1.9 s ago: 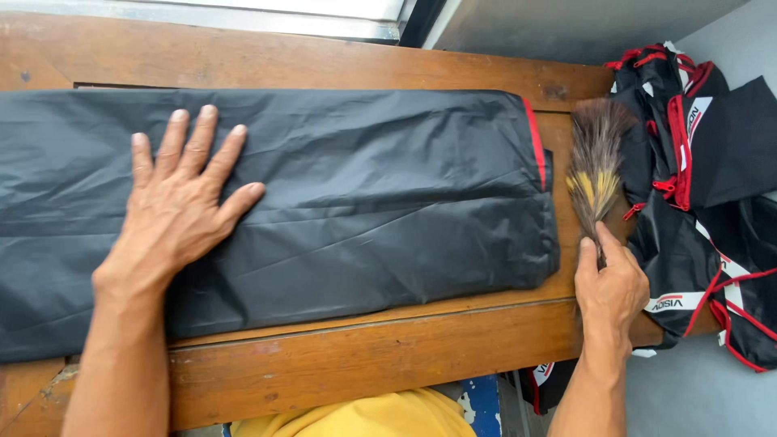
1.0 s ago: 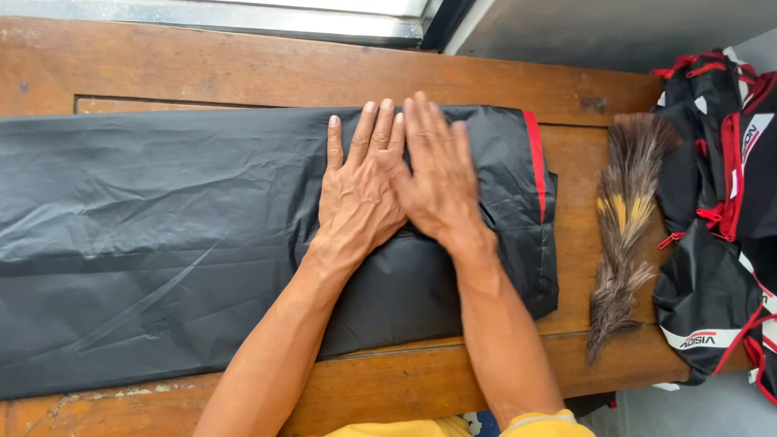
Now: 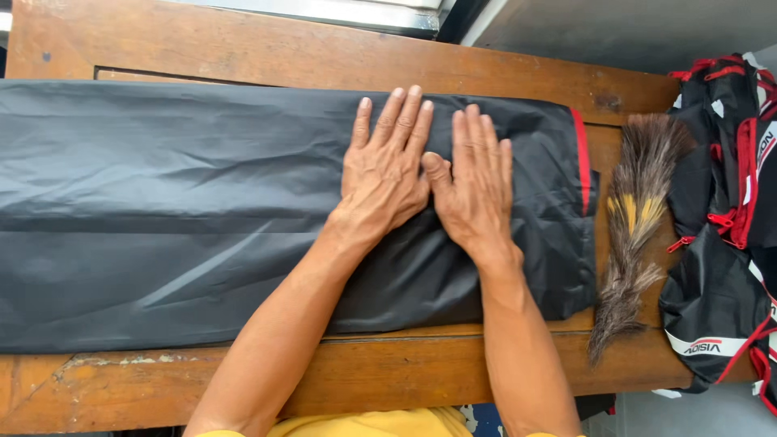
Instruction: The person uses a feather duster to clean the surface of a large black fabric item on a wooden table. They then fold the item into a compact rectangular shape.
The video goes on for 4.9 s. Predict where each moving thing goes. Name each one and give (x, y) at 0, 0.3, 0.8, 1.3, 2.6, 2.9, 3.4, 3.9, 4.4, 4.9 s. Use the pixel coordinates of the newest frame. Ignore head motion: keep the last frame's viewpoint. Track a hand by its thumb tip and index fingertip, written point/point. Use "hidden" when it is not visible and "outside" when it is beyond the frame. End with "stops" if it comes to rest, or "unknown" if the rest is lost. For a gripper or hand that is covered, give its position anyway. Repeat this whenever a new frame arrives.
black fabric garment with red trim: (279, 212) (279, 212) (279, 212) (279, 212) (279, 212) (279, 212) (307, 216) (311, 217) (311, 215) (281, 215)
left hand: (443, 166)/(426, 103) (403, 149)/(400, 94) (407, 148)/(399, 90) (405, 150)/(402, 93) (236, 109)/(192, 50) (135, 89)/(82, 30) (289, 357)/(321, 280) (298, 298)/(318, 271) (302, 307)/(309, 267) (148, 269)/(170, 262)
right hand: (428, 159)/(460, 113) (405, 143)/(444, 96) (428, 137)/(460, 90) (360, 131)/(399, 79) (436, 120)/(486, 83) (440, 126)/(491, 89) (398, 309)/(357, 291) (401, 315)/(368, 280) (447, 264)/(417, 252) (565, 264)/(529, 244)

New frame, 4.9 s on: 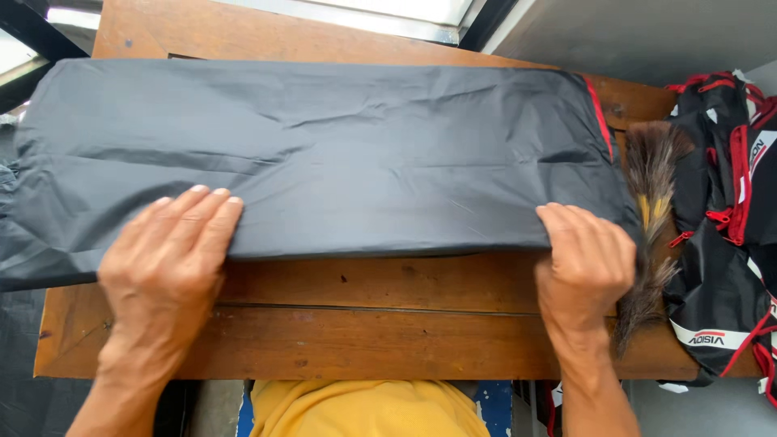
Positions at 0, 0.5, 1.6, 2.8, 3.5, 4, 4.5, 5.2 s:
black fabric garment with red trim: (334, 164) (335, 262) (319, 208) (290, 179) (282, 177) (287, 173) (339, 164) (337, 168)
left hand: (220, 205)/(236, 203) (85, 209)/(69, 193) unknown
right hand: (574, 224)/(541, 208) (648, 192)/(625, 153) (529, 244)/(514, 237) (431, 175)/(459, 138) (446, 167)/(490, 129) (415, 165)/(462, 123) (501, 161)/(534, 131) (410, 162)/(451, 122)

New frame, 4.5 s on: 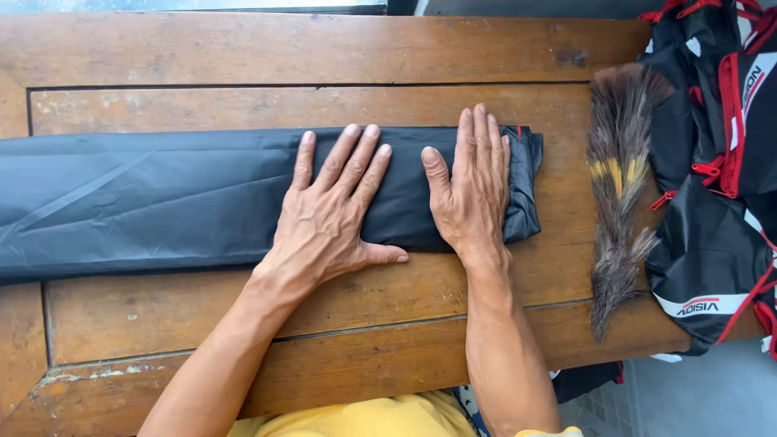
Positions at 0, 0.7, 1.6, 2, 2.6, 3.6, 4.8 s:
black fabric garment with red trim: (218, 200) (215, 206) (217, 207) (233, 205) (243, 202) (251, 205) (264, 207)
left hand: (408, 257)/(387, 146) (382, 219)/(378, 155) (377, 256)/(350, 158) (386, 263)/(352, 159) (390, 263)/(359, 160) (355, 251)/(310, 153) (366, 272)/(311, 159)
right hand: (429, 155)/(468, 111) (306, 182)/(361, 118) (367, 184)/(417, 119) (379, 186)/(428, 126) (397, 183)/(440, 124) (325, 176)/(380, 119) (337, 168)/(381, 121)

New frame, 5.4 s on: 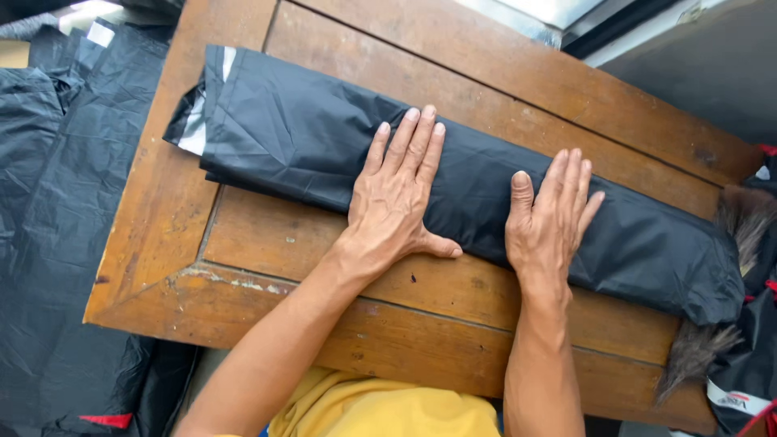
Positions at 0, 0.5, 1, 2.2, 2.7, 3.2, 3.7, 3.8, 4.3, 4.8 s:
black fabric garment with red trim: (455, 188) (458, 187) (443, 181) (429, 171) (384, 164) (389, 166) (392, 168) (395, 169) (412, 172) (388, 169)
left hand: (457, 255)/(439, 126) (428, 237)/(396, 109) (345, 121)/(279, 38) (393, 134)/(370, 62) (467, 167)/(476, 114) (461, 168)/(472, 119) (454, 166)/(467, 119) (470, 175)/(478, 122) (564, 251)/(583, 191) (556, 237)/(572, 185)
right hand: (518, 174)/(561, 146) (428, 158)/(464, 116) (407, 159)/(450, 114) (477, 165)/(529, 130) (471, 160)/(508, 126) (580, 189)/(623, 167) (613, 218)/(648, 187) (618, 220)/(654, 193) (651, 222)/(685, 205) (563, 217)/(599, 177)

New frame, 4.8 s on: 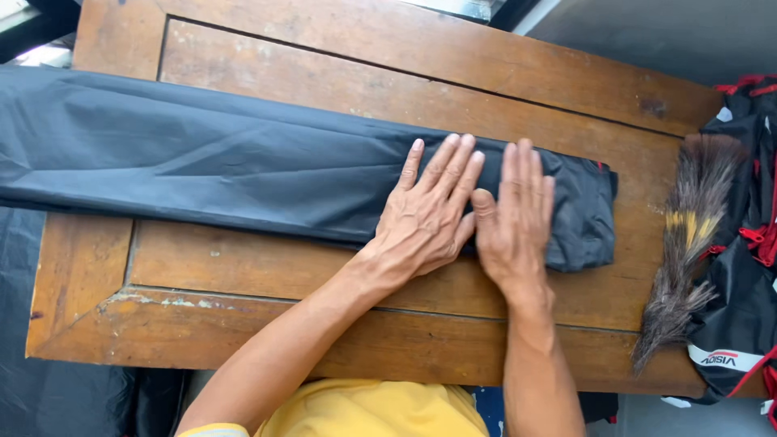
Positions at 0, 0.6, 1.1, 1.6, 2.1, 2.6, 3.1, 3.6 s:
black fabric garment with red trim: (291, 170) (344, 178) (374, 171) (359, 174) (366, 173) (373, 177) (394, 169) (386, 213)
left hand: (476, 215)/(483, 159) (444, 200)/(443, 142) (367, 170)/(331, 96) (286, 137)/(248, 70) (345, 168)/(316, 91) (364, 250)/(376, 166) (354, 197)/(385, 182) (282, 187)/(299, 190)
right hand: (476, 193)/(511, 146) (393, 180)/(432, 125) (447, 178)/(498, 138) (326, 171)/(368, 114) (334, 160)/(366, 110) (454, 263)/(480, 185) (525, 213)/(484, 180) (546, 235)/(539, 205)

